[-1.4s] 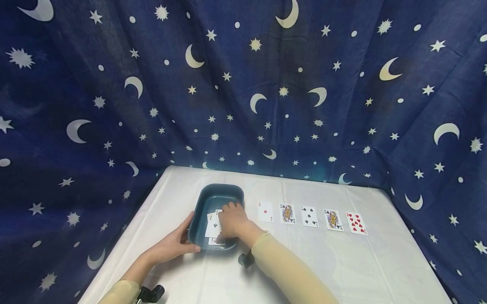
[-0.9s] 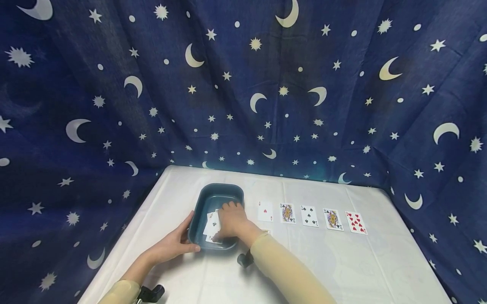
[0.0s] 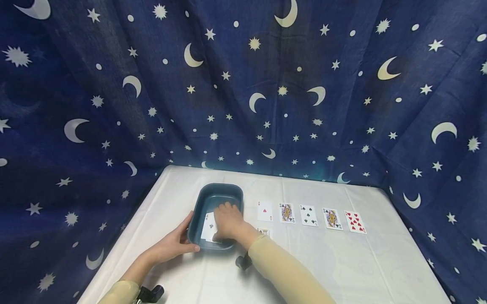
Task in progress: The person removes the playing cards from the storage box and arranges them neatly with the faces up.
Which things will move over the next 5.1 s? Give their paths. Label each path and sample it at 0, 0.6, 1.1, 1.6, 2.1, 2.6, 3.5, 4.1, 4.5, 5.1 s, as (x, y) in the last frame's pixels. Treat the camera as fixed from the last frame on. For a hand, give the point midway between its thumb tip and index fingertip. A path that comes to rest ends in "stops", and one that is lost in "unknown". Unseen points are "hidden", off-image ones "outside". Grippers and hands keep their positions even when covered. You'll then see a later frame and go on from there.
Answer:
ace of clubs card: (211, 226) (209, 227) (206, 230) (210, 226) (228, 211) (262, 210) (289, 237) (290, 242) stops
right hand: (215, 227) (213, 230) (208, 231) (214, 229) (232, 213) (267, 212) (295, 239) (295, 246) stops

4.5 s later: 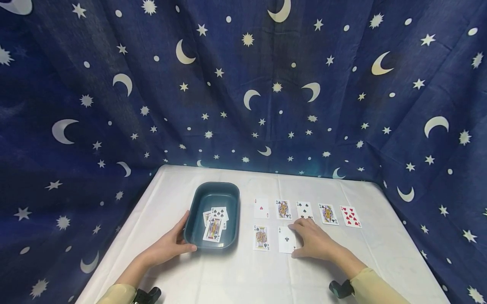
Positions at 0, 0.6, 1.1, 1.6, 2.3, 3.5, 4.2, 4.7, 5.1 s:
right hand: (292, 242) (292, 243) (291, 238) (266, 222) (224, 222) (219, 232) (220, 233) (220, 233) (218, 230)

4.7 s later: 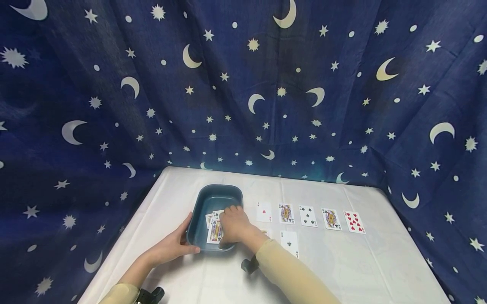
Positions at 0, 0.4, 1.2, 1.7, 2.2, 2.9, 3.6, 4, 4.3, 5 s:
king of spades card: (216, 231) (215, 228) (248, 211) (294, 221) (313, 240) (315, 247) stops
right hand: (222, 235) (220, 232) (253, 213) (299, 224) (319, 243) (322, 250) (321, 251) (320, 252) (320, 251) (285, 217)

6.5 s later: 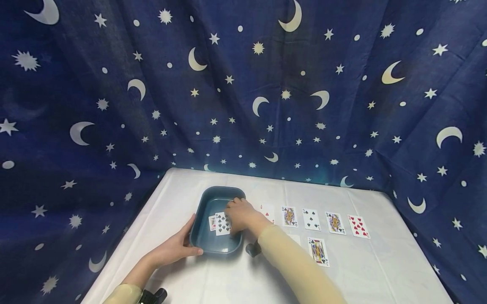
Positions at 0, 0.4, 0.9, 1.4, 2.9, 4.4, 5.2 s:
ten of spades card: (223, 224) (223, 223) (223, 223) (223, 225) (223, 227) (292, 215) (341, 243)
right hand: (228, 226) (228, 226) (228, 225) (228, 226) (228, 228) (298, 215) (347, 246)

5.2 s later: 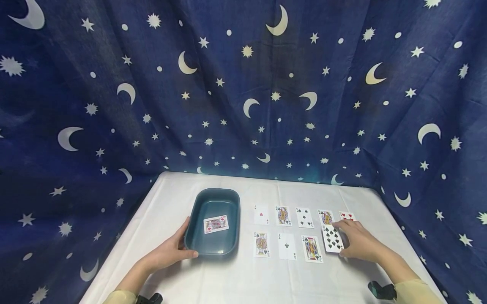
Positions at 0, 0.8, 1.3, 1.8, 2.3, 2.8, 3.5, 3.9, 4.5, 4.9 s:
ten of spades card: (333, 238) (337, 250) stops
right hand: (339, 241) (344, 255) (344, 255) (344, 254) (325, 234) (263, 213) (220, 225) (217, 232) stops

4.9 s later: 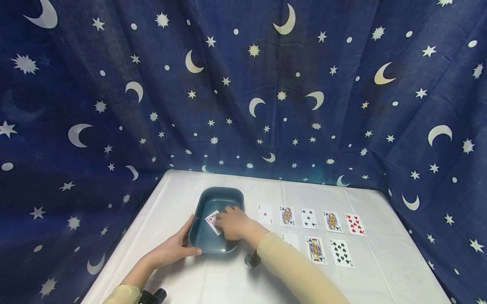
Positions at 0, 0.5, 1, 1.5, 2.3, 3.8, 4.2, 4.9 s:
jack of diamonds card: (215, 222) (216, 222) (215, 221) (215, 222) (214, 222) (275, 208) (326, 224) (363, 249)
right hand: (221, 231) (220, 233) (220, 231) (220, 225) (220, 226) (279, 209) (331, 226) (370, 253)

